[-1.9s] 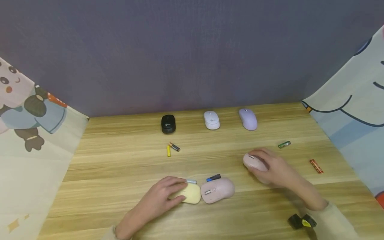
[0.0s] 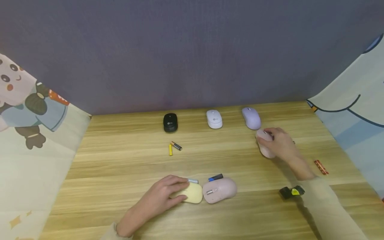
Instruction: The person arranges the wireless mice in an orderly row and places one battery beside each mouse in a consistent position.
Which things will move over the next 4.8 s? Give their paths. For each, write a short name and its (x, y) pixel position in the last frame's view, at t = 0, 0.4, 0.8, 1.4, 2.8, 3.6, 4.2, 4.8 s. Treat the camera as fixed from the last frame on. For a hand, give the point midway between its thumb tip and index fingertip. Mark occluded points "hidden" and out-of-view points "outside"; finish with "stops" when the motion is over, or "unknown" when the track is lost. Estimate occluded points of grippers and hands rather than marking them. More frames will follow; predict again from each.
right hand: (264, 135) (262, 135) (261, 135) (260, 136) (260, 136) (249, 139) (235, 154) (225, 174)

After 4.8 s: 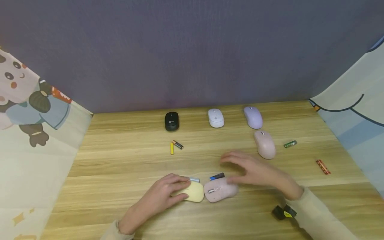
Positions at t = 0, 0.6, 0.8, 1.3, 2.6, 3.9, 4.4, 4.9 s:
pink wireless mouse: (221, 189) (221, 189) (221, 189) (221, 190) (221, 185) (224, 155) (227, 165) (225, 162)
right hand: (226, 173) (222, 189) (221, 191) (221, 195) (221, 188) (223, 158) (225, 168) (224, 164)

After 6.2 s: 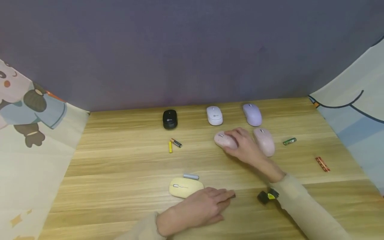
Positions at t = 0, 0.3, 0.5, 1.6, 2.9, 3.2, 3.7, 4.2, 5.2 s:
blue and black battery: (232, 196) (232, 195) (232, 195) (227, 190) (225, 188) (224, 190) (224, 195) (226, 201) (207, 172)
left hand: (230, 213) (229, 212) (229, 212) (225, 206) (225, 205) (226, 204) (222, 201) (225, 205) (206, 174)

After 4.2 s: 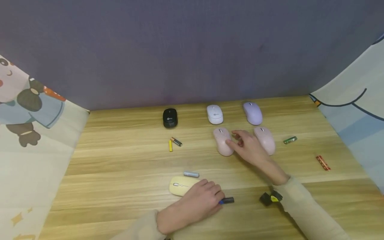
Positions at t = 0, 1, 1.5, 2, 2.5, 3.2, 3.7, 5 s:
blue and black battery: (226, 201) (208, 171) (194, 160) stops
yellow battery: (170, 145) (170, 145) (170, 145) (170, 145) (170, 145) hidden hidden (184, 150)
black and copper battery: (176, 141) (176, 141) (176, 141) (176, 141) (176, 141) (176, 141) (179, 143) (188, 148)
left hand: (225, 204) (206, 173) (193, 163) (192, 164) (192, 163) (186, 153) (180, 146) (191, 151)

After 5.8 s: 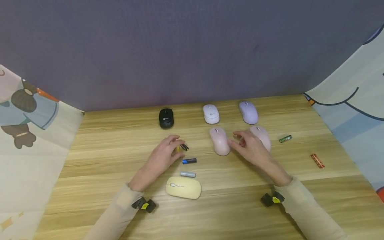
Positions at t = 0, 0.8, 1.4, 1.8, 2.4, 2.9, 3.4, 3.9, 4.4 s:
yellow wireless mouse: (184, 187) (185, 188) (180, 191) (176, 191) (174, 190) (165, 185) (155, 183) (155, 180) (153, 175)
left hand: (185, 149) (192, 196) (179, 198) (171, 197) (177, 197) (175, 194) (165, 192) (164, 180) (157, 173)

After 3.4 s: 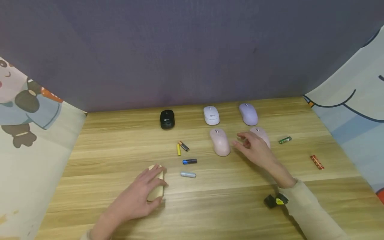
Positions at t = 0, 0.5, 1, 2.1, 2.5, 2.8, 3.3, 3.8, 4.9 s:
yellow wireless mouse: (155, 183) (156, 181) (154, 175) (165, 146) (168, 146) stops
left hand: (165, 191) (165, 180) (158, 173) (168, 145) (170, 144) (171, 143) stops

